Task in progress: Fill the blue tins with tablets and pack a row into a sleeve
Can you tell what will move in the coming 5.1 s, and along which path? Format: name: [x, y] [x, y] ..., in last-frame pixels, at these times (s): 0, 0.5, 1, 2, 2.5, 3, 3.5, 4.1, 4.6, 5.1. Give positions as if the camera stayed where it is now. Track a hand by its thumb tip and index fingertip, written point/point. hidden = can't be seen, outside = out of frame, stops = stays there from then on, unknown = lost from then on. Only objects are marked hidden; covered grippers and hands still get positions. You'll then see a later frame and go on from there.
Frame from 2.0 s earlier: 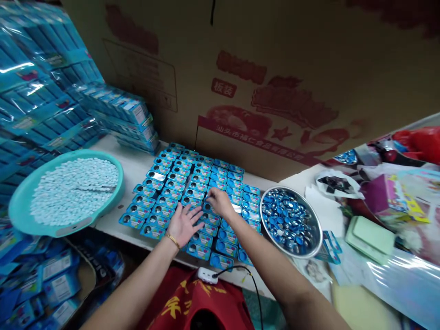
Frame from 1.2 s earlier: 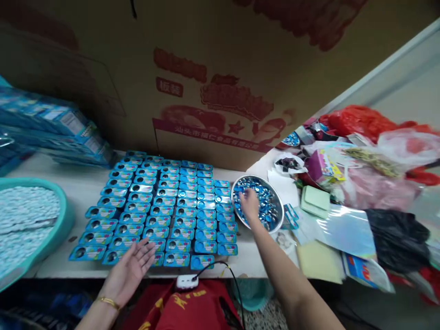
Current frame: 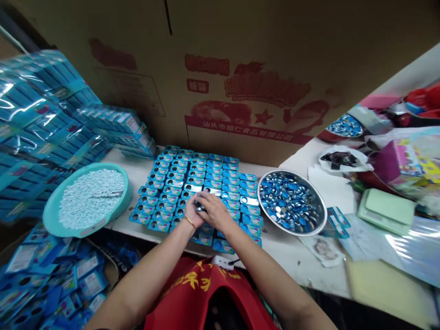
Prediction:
handful of blue round caps: [199, 206] [177, 202] [172, 197] [171, 201] [177, 203] [173, 203] [179, 208] [169, 207] [173, 205] [179, 206]
blue round cap: hidden hidden hidden hidden [186, 194] [204, 198] hidden hidden hidden hidden
left hand: [199, 194]/[206, 191] [177, 191]/[182, 191] [172, 189]/[176, 189] [173, 193]/[177, 193] [179, 195]/[182, 196] [176, 195]/[180, 195] [180, 197]/[183, 200] [172, 197]/[175, 199] [176, 196]/[179, 198] [182, 198]/[185, 198]
right hand: [199, 212]/[194, 201] [212, 190]/[211, 188] [206, 191]/[209, 184] unknown

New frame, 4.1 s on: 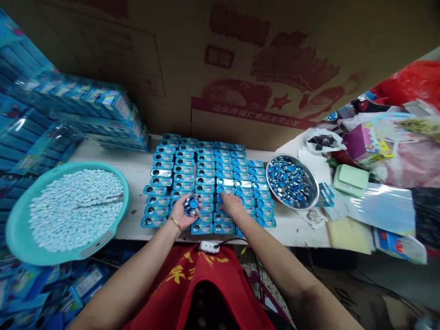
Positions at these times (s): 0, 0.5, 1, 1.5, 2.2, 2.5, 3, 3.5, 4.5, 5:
handful of blue round caps: [191, 205] [195, 203] [201, 203] [198, 203] [185, 204] [189, 205] [191, 213] [189, 216] [190, 221] [168, 226]
blue round cap: hidden hidden hidden [208, 202] [228, 205] hidden hidden hidden hidden hidden
left hand: [192, 194]/[196, 195] [196, 192]/[200, 194] [202, 193]/[206, 193] [198, 194]/[201, 194] [184, 195]/[188, 194] [187, 196]/[190, 195] [191, 202]/[194, 202] [193, 206]/[195, 205] [194, 211]/[194, 211] [174, 215]/[177, 216]
right hand: [220, 206]/[221, 198] [200, 215]/[196, 212] [211, 203]/[212, 205] [213, 199]/[210, 198] [224, 209]/[225, 208] [220, 216]/[219, 212] [216, 213]/[217, 207] [222, 224]/[222, 219] [200, 212]/[195, 207] [199, 222]/[198, 220]

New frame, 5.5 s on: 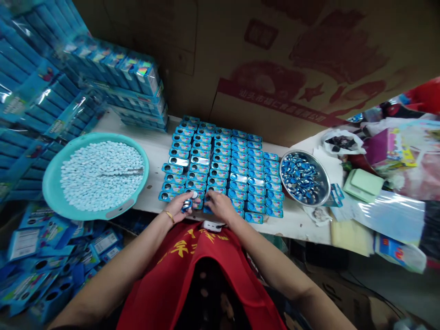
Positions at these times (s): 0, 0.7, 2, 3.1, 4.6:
handful of blue round caps: [188, 203] [182, 198] [189, 195] [186, 192] [194, 186]
left hand: [194, 192]/[195, 194] [189, 186]/[191, 187] [191, 184]/[194, 183] [189, 182]/[193, 181] [194, 175]/[199, 175]
right hand: [206, 202]/[204, 193] [210, 195]/[209, 189] [210, 189]/[214, 180] [213, 178]/[213, 172] [213, 170]/[215, 162]

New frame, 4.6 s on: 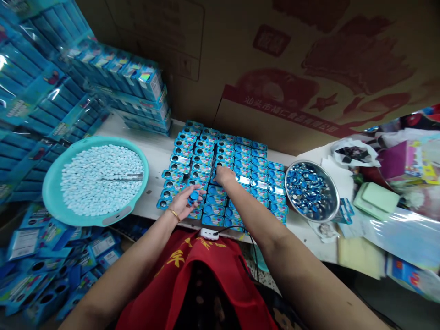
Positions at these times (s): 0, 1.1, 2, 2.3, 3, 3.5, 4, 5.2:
handful of blue round caps: [193, 198] [195, 191] [194, 193] [196, 188] [188, 190] hidden hidden hidden
left hand: [195, 187]/[200, 187] [194, 181]/[200, 182] [194, 179]/[200, 179] [193, 173]/[202, 174] [187, 172]/[195, 172] [188, 162]/[199, 163] [190, 170]/[198, 169] [234, 174]/[239, 174]
right hand: [215, 180]/[217, 172] [217, 173]/[219, 165] [219, 167]/[221, 157] [202, 187]/[197, 184] [220, 157]/[222, 150] [205, 168]/[204, 167] [219, 149]/[220, 145] [312, 181]/[308, 181]

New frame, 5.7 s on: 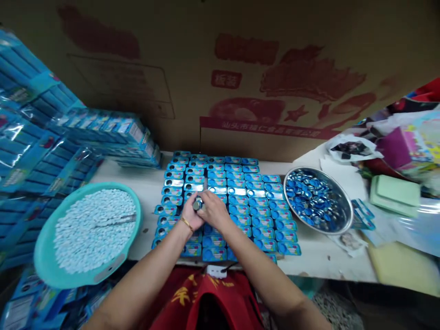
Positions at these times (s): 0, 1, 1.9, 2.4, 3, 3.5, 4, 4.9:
handful of blue round caps: [198, 204] [167, 204] [171, 186] [171, 188] [175, 188] [180, 192] [171, 191] [172, 200]
left hand: [201, 191]/[208, 193] [167, 194]/[172, 192] [168, 179]/[171, 178] [171, 181]/[174, 179] [175, 179]/[179, 180] [179, 180]/[180, 181] [168, 180]/[173, 183] [172, 188]/[178, 195]
right hand: [200, 209]/[196, 195] [212, 165]/[211, 163] [175, 194]/[174, 196] [213, 158]/[213, 156] [196, 165]/[195, 160] [177, 182]/[173, 178] [197, 156]/[196, 154] [175, 192]/[170, 193]

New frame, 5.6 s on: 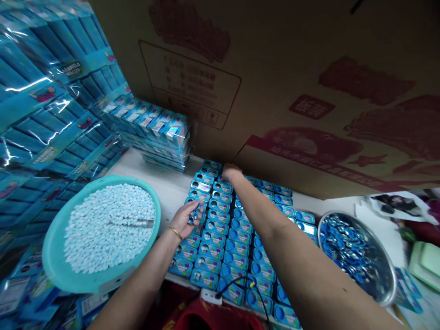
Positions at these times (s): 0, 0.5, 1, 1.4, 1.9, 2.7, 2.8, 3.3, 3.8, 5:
handful of blue round caps: [195, 214] [199, 219] [189, 224] [195, 226] [197, 228] [194, 228] [194, 232] [199, 241] [195, 229] [190, 237]
left hand: [200, 204]/[201, 203] [198, 203]/[199, 206] [189, 210]/[195, 210] [196, 214]/[197, 206] [201, 215]/[204, 216] [197, 217]/[196, 207] [200, 219]/[200, 208] [206, 228]/[208, 222] [198, 217]/[200, 216] [195, 229]/[196, 226]
right hand: [222, 180]/[223, 175] [205, 205]/[203, 205] [217, 187]/[219, 181] [199, 207]/[197, 204] [212, 206]/[208, 205] [200, 216]/[196, 212] [198, 227]/[195, 222] [203, 232]/[206, 227] [203, 214]/[200, 214] [209, 216]/[209, 214]

